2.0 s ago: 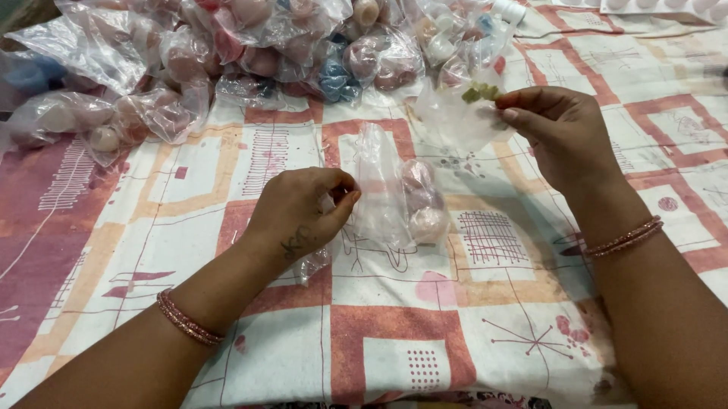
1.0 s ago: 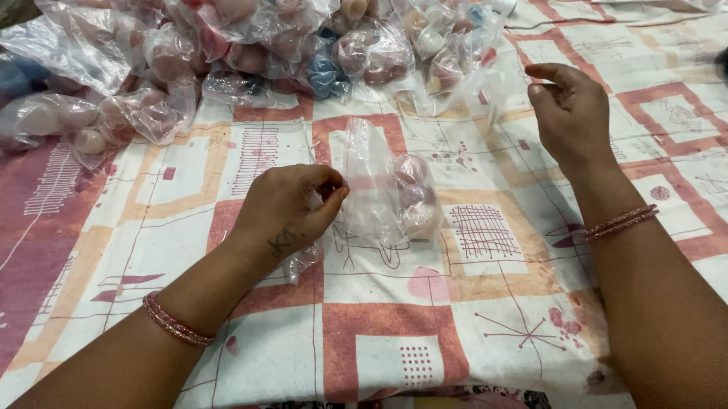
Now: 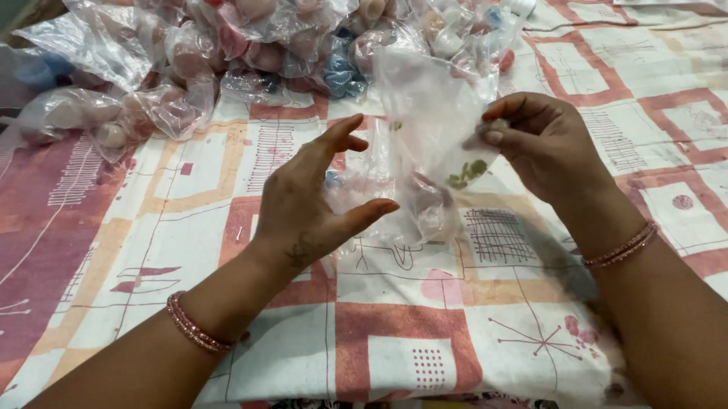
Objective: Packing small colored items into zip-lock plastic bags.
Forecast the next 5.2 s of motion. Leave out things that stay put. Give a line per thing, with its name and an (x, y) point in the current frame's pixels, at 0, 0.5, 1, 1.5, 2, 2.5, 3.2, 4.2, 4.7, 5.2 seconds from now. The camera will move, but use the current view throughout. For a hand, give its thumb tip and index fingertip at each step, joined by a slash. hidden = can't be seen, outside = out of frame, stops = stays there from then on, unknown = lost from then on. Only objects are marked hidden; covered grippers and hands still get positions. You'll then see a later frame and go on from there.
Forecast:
clear bag with small green pieces: (432, 125) (416, 172) (416, 195) (405, 178) (398, 177) (405, 175) (395, 148) (395, 133) (393, 135) (374, 141)
empty clear zip-lock bag: (370, 187) (352, 225) (359, 245) (350, 229) (353, 229) (354, 228) (361, 224) (364, 220) stops
left hand: (393, 206)/(357, 115) (382, 192)/(352, 110) (382, 201)/(376, 181) (348, 163)/(346, 177) (343, 163)/(343, 173) (353, 173)/(351, 175) (330, 174)/(339, 153) (333, 165)/(333, 149) (330, 159)/(332, 143) (326, 159)/(325, 142)
right hand: (494, 133)/(491, 117) (459, 184)/(458, 174) (463, 172)/(455, 159) (476, 141)/(468, 126) (468, 142)/(459, 135) (472, 136)/(465, 128) (492, 139)/(481, 136) (466, 147)/(460, 99) (463, 143)/(464, 88) (445, 154)/(448, 134)

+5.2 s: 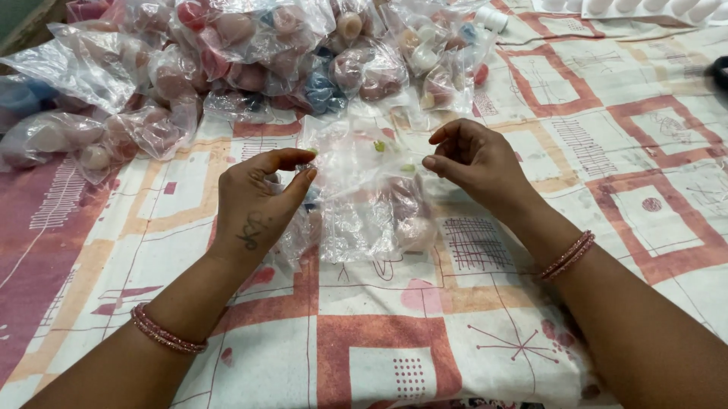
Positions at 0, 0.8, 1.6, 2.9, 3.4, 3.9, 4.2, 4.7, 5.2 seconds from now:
clear bag with small green pieces: (358, 153) (360, 158) (364, 158) hidden hidden (625, 223) stops
zip-lock bag with three pinkish round items: (398, 223) (398, 223) (398, 223) (398, 223) (398, 223) (398, 223) (398, 223) (382, 214) (388, 224)
empty clear zip-lock bag: (350, 227) (351, 229) (347, 236) (355, 203) (356, 209) (356, 222) (344, 221) (347, 187) (353, 189)
left hand: (313, 172)/(312, 155) (309, 173)/(293, 129) (320, 190)/(328, 137) (373, 240)/(379, 199) (366, 236)/(361, 174) (360, 218)/(356, 170) (301, 170)/(337, 165) (324, 178)/(329, 167) (312, 170)/(315, 173)
right hand: (428, 164)/(431, 145) (428, 180)/(427, 176) (414, 182)/(412, 166) unknown

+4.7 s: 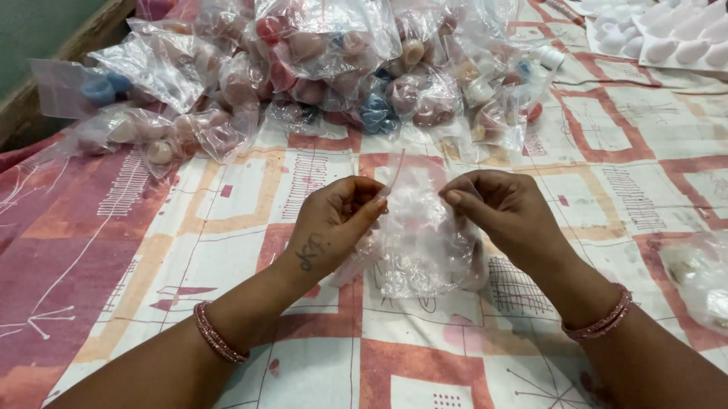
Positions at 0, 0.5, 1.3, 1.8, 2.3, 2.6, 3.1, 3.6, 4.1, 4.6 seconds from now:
zip-lock bag with three pinkish round items: (438, 248) (440, 256) (444, 251) (436, 254) (454, 245) (435, 214) (428, 223) (427, 241) (421, 261) (430, 267)
empty clear zip-lock bag: (404, 216) (405, 216) (402, 204) (332, 181) (385, 208) (382, 224) (378, 190) (396, 194) (410, 192) (423, 221)
left hand: (384, 205)/(387, 193) (368, 193)/(369, 196) (359, 188)/(361, 182) (335, 179)/(325, 183) (373, 210)/(364, 216) (367, 206)/(366, 203) (362, 214)/(382, 198) (389, 218)/(383, 212) (413, 248)/(400, 212) (420, 251)/(414, 247)
right hand: (452, 200)/(442, 199) (470, 189)/(464, 187) (464, 193)/(467, 212) (459, 197)/(458, 197) (460, 207)/(447, 187) (475, 186)/(470, 176) (475, 183)/(470, 182) (469, 196)/(467, 188) (459, 232)/(466, 224) (445, 248)/(449, 235)

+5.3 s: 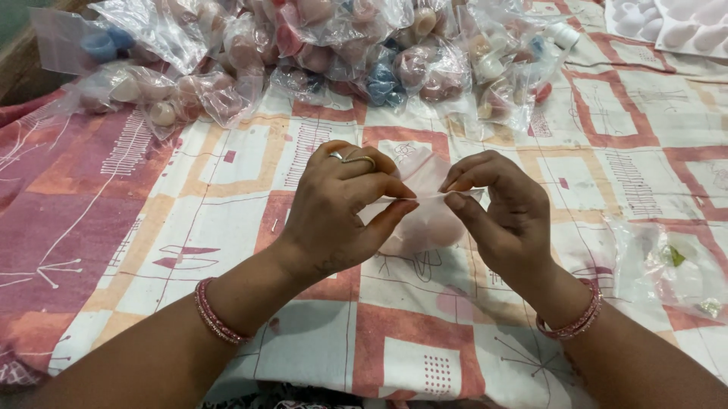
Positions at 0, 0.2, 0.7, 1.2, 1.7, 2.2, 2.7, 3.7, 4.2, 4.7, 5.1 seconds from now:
empty clear zip-lock bag: (421, 173) (416, 172) (410, 165) (409, 162) (406, 157) (412, 161) (412, 167) (406, 158) (418, 170) (418, 172) (413, 168)
left hand: (412, 205)/(405, 201) (411, 204)/(402, 202) (407, 199)/(393, 192) (406, 198)/(391, 189) (401, 196)/(387, 184) (406, 200)/(395, 190) (411, 209)/(397, 198) (401, 193)/(387, 189) (421, 212)/(411, 198) stops
right hand: (446, 205)/(451, 193) (440, 204)/(445, 192) (444, 195)/(448, 187) (450, 192)/(454, 184) (452, 188)/(454, 182) (441, 195)/(450, 179) (437, 195)/(458, 197) (451, 188)/(475, 190) (431, 209)/(444, 204) (428, 207)/(445, 205) (430, 205)/(450, 206)

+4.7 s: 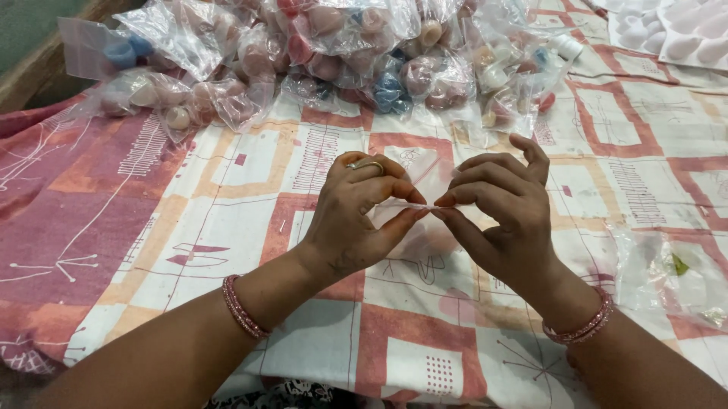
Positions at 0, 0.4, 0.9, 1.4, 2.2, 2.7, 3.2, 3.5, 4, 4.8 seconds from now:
zip-lock bag with three pinkish round items: (430, 234) (430, 235) (419, 226) (416, 214) (416, 199) (427, 185) (431, 205) (431, 208) (431, 208) (425, 192)
empty clear zip-lock bag: (423, 175) (419, 171) (414, 169) (397, 156) (385, 149) (347, 160) (366, 245) (367, 251) (369, 251) (370, 243)
left hand: (422, 213)/(414, 204) (423, 216)/(413, 202) (411, 203)/(392, 194) (396, 187)/(387, 184) (383, 173)/(377, 166) (322, 141)/(347, 131) (391, 176)/(394, 167) (394, 180)/(388, 169) (396, 190)/(386, 142) (391, 180)/(397, 164)
right hand: (432, 209)/(449, 208) (435, 207)/(454, 209) (445, 199)/(466, 198) (465, 182)/(477, 178) (469, 177)/(481, 167) (477, 167)/(470, 155) (474, 178)/(471, 149) (479, 174)/(478, 149) (479, 168)/(498, 123) (470, 179)/(468, 146)

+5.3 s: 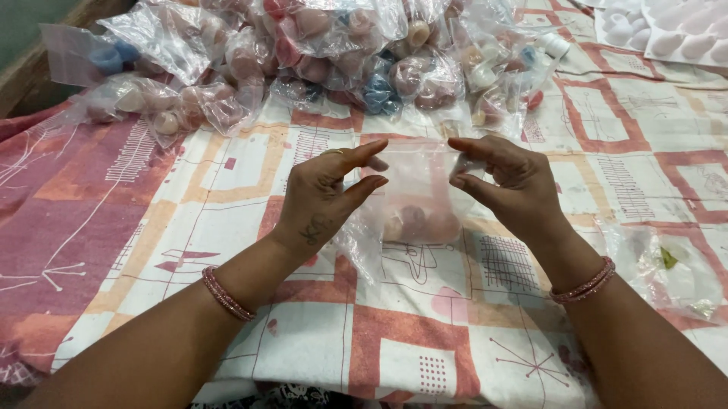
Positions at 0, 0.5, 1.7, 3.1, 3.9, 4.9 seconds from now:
zip-lock bag with three pinkish round items: (419, 198) (416, 208) (417, 201) (417, 204) (412, 213) (432, 211)
empty clear zip-lock bag: (359, 244) (354, 237) (355, 249) (341, 264) (349, 278) (367, 286)
left hand: (381, 183)/(385, 143) (376, 170)/(373, 161) (370, 174)/(378, 168) (383, 198)/(385, 187) (388, 219)/(383, 206) (422, 229)/(396, 207)
right hand: (455, 182)/(451, 147) (459, 173)/(460, 162) (473, 169)/(464, 163) (453, 204)/(447, 190) (440, 224)/(443, 213) (441, 202)/(432, 180)

